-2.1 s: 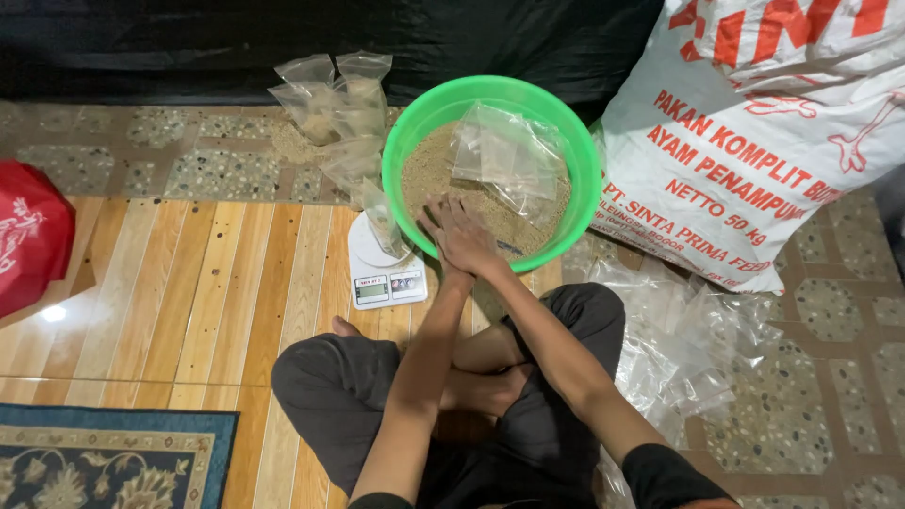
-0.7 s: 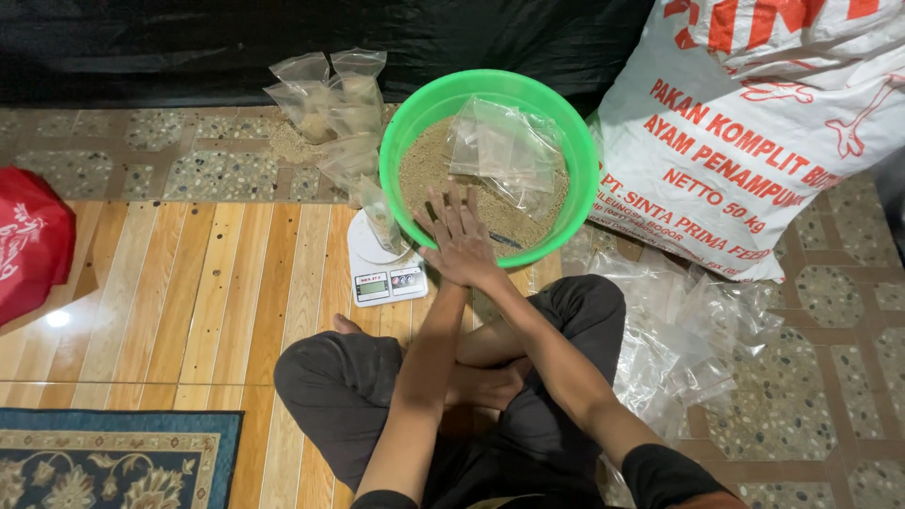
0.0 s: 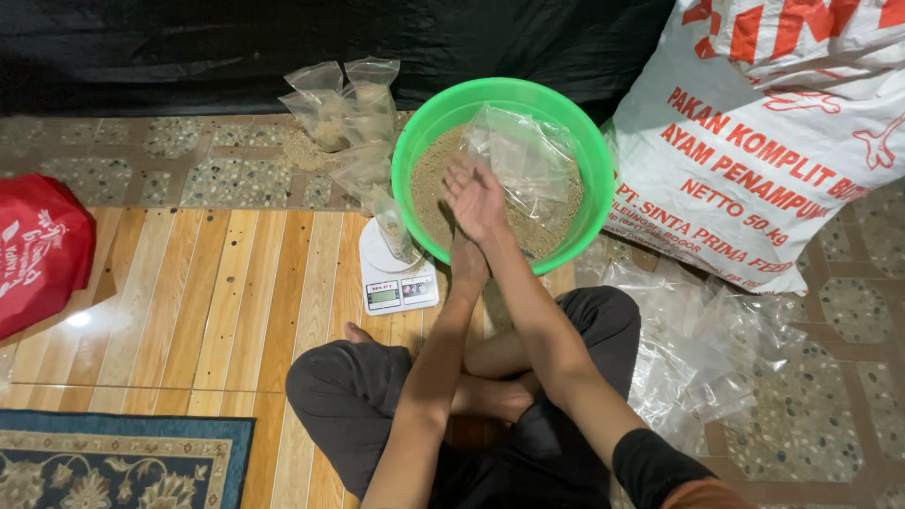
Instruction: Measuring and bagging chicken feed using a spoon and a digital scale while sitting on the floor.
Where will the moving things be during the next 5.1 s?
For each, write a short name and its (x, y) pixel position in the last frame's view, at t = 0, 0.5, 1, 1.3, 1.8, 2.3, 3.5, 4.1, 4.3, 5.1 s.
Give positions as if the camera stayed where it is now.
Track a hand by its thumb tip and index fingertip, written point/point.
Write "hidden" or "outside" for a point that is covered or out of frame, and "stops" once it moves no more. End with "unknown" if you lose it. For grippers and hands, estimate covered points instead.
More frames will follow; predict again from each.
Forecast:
metal spoon: (525, 253) (525, 253) (525, 253) (525, 253) (525, 253) (525, 253) (525, 253) (525, 253) (525, 253) (475, 232)
left hand: (495, 245)/(493, 235) (486, 237)/(485, 205) (469, 234)/(464, 217) (480, 228)/(481, 216) (457, 212)/(469, 203) (446, 204)/(460, 198) (422, 232)/(435, 195) (437, 195)/(455, 188) (405, 219)/(426, 188) (430, 165)/(420, 149)
right hand: (481, 158)/(455, 150) (522, 166)/(489, 156) (502, 201)/(477, 184) (506, 162)/(477, 150) (493, 175)/(454, 162) (477, 196)/(448, 186) (417, 223)/(422, 195) (413, 247)/(424, 210) (410, 218)/(423, 189) (491, 238)/(498, 238)

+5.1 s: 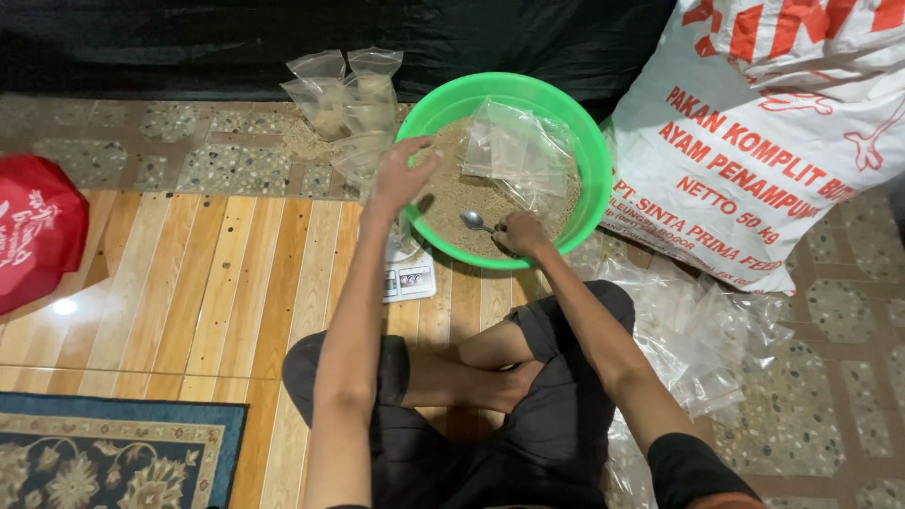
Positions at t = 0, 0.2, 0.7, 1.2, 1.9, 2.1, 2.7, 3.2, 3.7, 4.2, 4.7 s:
metal spoon: (485, 228) (486, 229) (485, 219) (483, 215) (489, 229) (491, 212) (486, 185) (465, 187) (442, 172) (403, 177) (382, 176)
small clear plastic bag of feed: (400, 238) (400, 238) (400, 238) (400, 238) (400, 238) (400, 238) (405, 206) stops
left hand: (443, 158)/(432, 143) (418, 174)/(395, 144) (383, 192)/(358, 163) (355, 175)/(342, 165) (333, 155)/(316, 137) (346, 157)/(332, 142) (416, 232)/(361, 170) (431, 230)/(388, 169) (435, 230)/(392, 167) (439, 228)/(385, 165) (441, 227)/(380, 162)
right hand: (497, 235)/(504, 234) (497, 233)/(499, 233) (505, 216)/(506, 211) (507, 202)/(506, 200) (502, 206)/(498, 196) (492, 203)/(492, 197) (487, 188)/(479, 191) (506, 182)/(494, 186) (501, 158)/(487, 163) (462, 160)/(454, 167) (438, 178)/(432, 181)

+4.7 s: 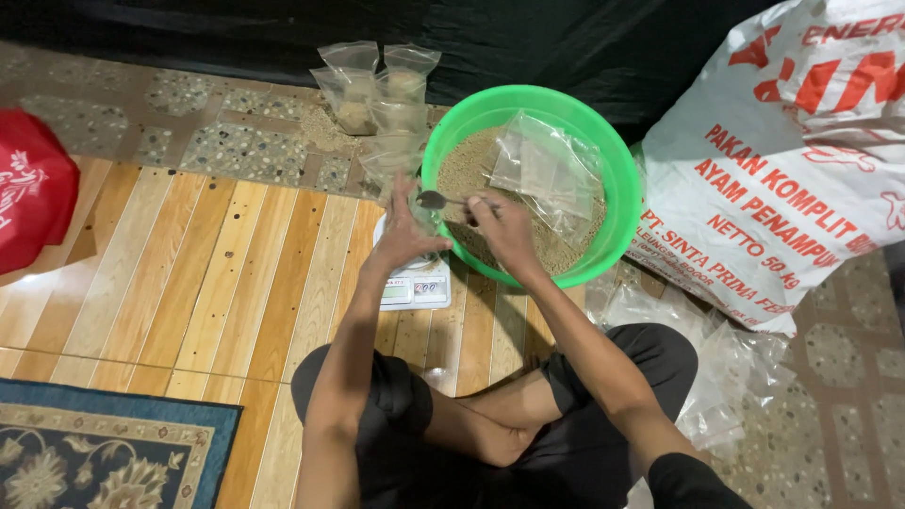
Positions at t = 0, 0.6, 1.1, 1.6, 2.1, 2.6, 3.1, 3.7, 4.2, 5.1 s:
metal spoon: (451, 202) (542, 218) (522, 196) (514, 205) (498, 196) (463, 203) (495, 201) (533, 197) (524, 203) (503, 197)
left hand: (461, 244)/(403, 169) (459, 246)/(407, 171) (462, 245)/(409, 167) (459, 251)/(416, 180) (456, 250)/(417, 182) (457, 249)/(416, 183) (455, 246)/(414, 185) (457, 245)/(412, 181) (456, 243)/(410, 179) (455, 249)/(418, 182)
right hand: (473, 197)/(463, 198) (559, 211)/(556, 220) (527, 195)/(524, 195) (546, 199)/(535, 202) (540, 186)/(524, 188) (490, 192)/(481, 196) (529, 196)/(519, 197) (542, 202)/(540, 200) (545, 199)/(536, 200) (542, 191)/(527, 192)

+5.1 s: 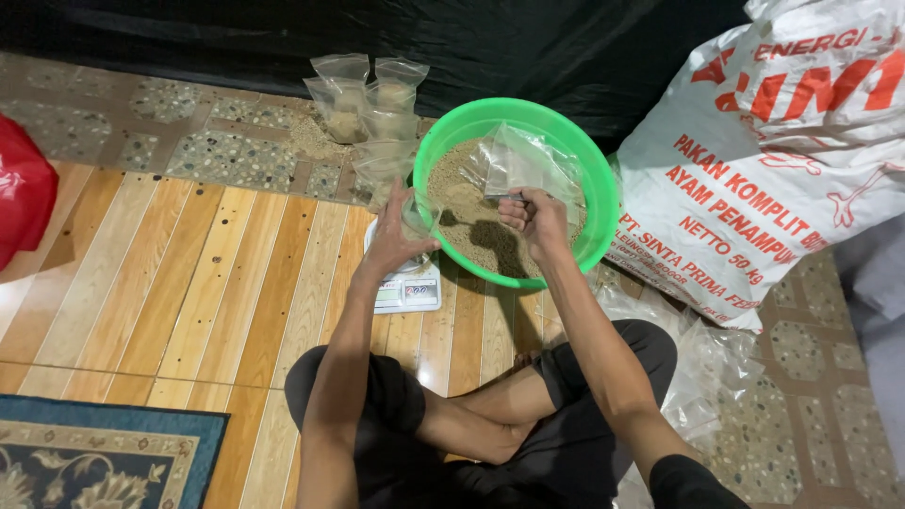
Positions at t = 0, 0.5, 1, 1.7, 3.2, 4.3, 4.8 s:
metal spoon: (489, 197) (457, 205) (445, 208) (498, 205) (494, 214) (440, 203) (504, 198)
left hand: (445, 246)/(408, 183) (444, 245)/(397, 178) (444, 243)/(396, 178) (443, 242)/(395, 178) (444, 246)/(392, 175) (442, 239)/(385, 175) (426, 223)/(399, 184)
right hand: (527, 191)/(512, 192) (492, 192)/(479, 196) (470, 200)/(461, 202) (534, 202)/(523, 203) (520, 206)/(509, 210) (459, 200)/(451, 197) (529, 201)/(519, 197)

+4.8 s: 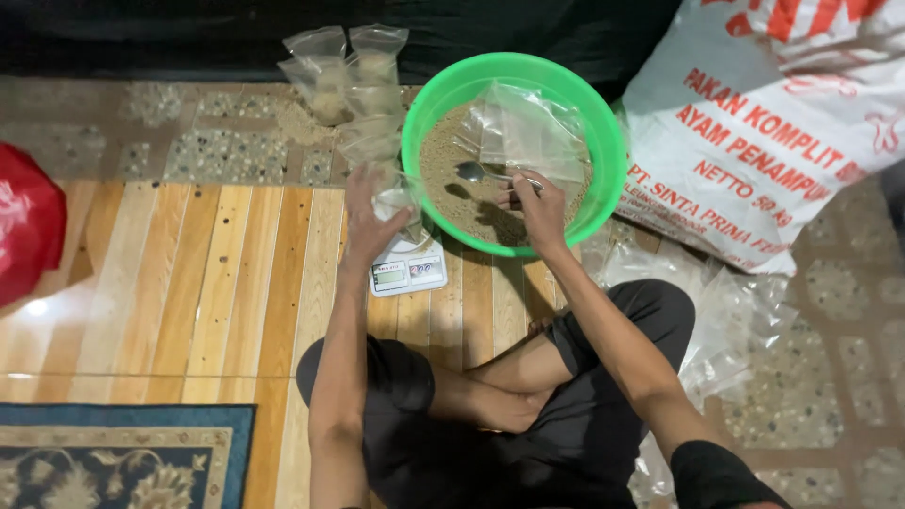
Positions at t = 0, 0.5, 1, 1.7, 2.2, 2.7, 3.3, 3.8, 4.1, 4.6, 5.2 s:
metal spoon: (491, 175) (505, 196) (513, 200) (485, 199) (481, 194) (445, 170) (407, 188) (491, 184) (503, 188) (487, 181) (480, 188)
left hand: (415, 212)/(383, 175) (395, 197)/(383, 203) (409, 215)/(394, 204) (428, 237)/(350, 176) (428, 232)/(357, 174) (427, 224)/(355, 169) (426, 232)/(347, 181) (414, 230)/(351, 197) (419, 229)/(354, 193) (435, 236)/(369, 191) (435, 233)/(372, 183)
right hand: (517, 176)/(506, 172) (523, 197)/(514, 195) (528, 198)/(519, 198) (498, 192)/(490, 194) (515, 185)/(502, 189) (491, 155)/(474, 159) (428, 184)/(420, 181) (513, 178)/(505, 179) (523, 181)/(517, 182) (498, 172)/(493, 172) (511, 178)/(500, 180)

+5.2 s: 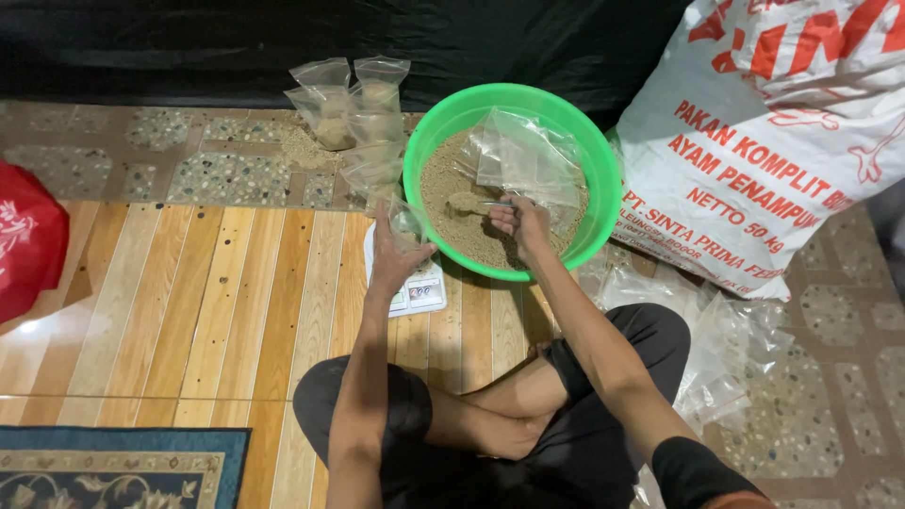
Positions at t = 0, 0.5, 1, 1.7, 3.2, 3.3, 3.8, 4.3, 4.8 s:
metal spoon: (485, 205) (470, 190) (443, 201) (426, 211) (513, 198) (507, 192) (494, 195) (478, 199) (470, 188)
right hand: (515, 197)/(504, 198) (514, 181)/(498, 182) (483, 185)/(469, 191) (446, 202)/(439, 203) (525, 192)/(519, 193) (516, 188)/(512, 189) (508, 186)/(499, 190) (509, 191)/(497, 194) (510, 177)/(495, 179)

